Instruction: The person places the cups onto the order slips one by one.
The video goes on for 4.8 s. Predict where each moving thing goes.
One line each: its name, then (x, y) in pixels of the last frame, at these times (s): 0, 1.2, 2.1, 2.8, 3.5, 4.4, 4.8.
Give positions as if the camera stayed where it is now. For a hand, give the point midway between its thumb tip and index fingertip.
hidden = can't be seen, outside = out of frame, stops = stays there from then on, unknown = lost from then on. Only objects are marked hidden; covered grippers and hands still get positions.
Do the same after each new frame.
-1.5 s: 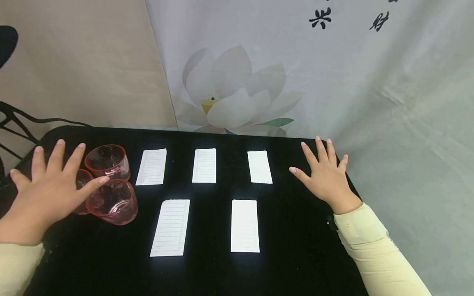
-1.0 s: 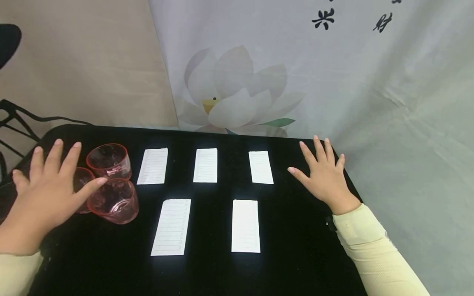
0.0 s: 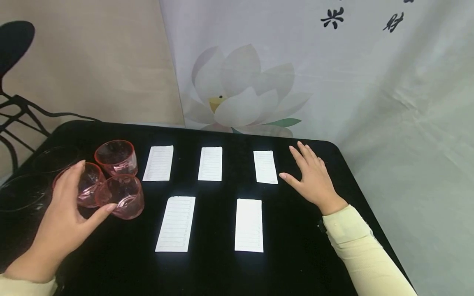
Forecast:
pink translucent cup: (121, 197) (121, 197) (121, 197) (121, 197) (122, 196) (124, 192) (132, 176)
left hand: (97, 182) (100, 197) (110, 197) (113, 195) (111, 196) (114, 193) (122, 176)

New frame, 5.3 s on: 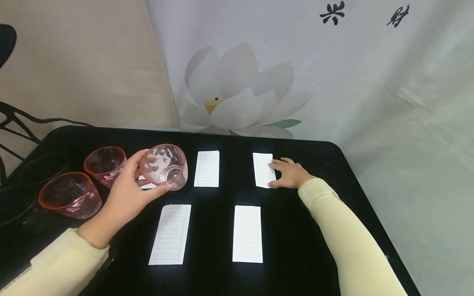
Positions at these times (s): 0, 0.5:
pink translucent cup: (164, 167) (194, 155)
left hand: (156, 167) (187, 155)

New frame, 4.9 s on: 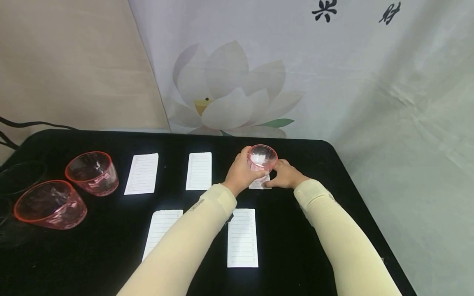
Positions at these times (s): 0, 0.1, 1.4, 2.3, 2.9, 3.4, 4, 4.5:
left hand: (254, 160) (254, 160) (238, 151) (191, 155) (135, 168) (91, 182) (50, 206) (23, 219)
right hand: (260, 173) (260, 173) (279, 165) (284, 162) (280, 164) (270, 165) (257, 168) (247, 169)

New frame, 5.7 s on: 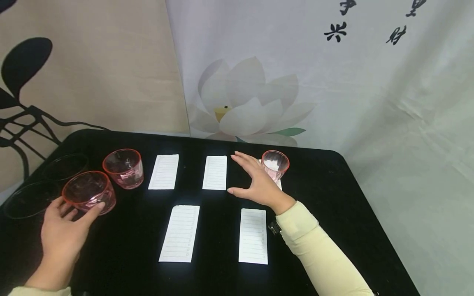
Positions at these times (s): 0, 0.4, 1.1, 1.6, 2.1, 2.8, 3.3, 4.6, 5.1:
pink translucent cup: (90, 193) (90, 193) (91, 190) (93, 191) (93, 192) (87, 191) (107, 180) (159, 166) (173, 161)
left hand: (77, 200) (79, 199) (78, 196) (80, 196) (78, 197) (66, 203) (91, 191) (147, 170) (162, 163)
right hand: (226, 173) (221, 172) (217, 168) (216, 166) (217, 169) (218, 174) stops

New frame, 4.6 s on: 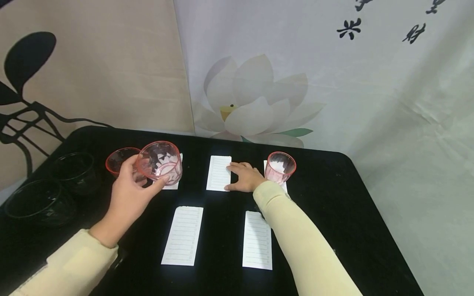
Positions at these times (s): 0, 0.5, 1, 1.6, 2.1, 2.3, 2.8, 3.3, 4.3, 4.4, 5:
pink translucent cup: (160, 163) (174, 158) (183, 153) (197, 153) (204, 154) (207, 154) (214, 158) (217, 162) stops
left hand: (149, 167) (164, 161) (173, 155) (187, 154) (195, 153) (199, 154) (205, 158) (208, 160) (211, 160) stops

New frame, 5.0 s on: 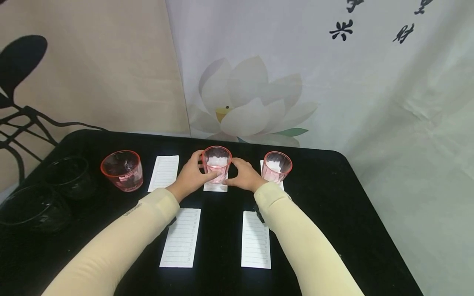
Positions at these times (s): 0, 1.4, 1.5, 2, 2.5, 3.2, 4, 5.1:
left hand: (208, 162) (181, 160) (178, 159) (155, 158) (135, 158) (106, 167) (93, 189) (103, 189)
right hand: (222, 169) (224, 172) (225, 171) (223, 169) (218, 168) (208, 165) (193, 174) (173, 177)

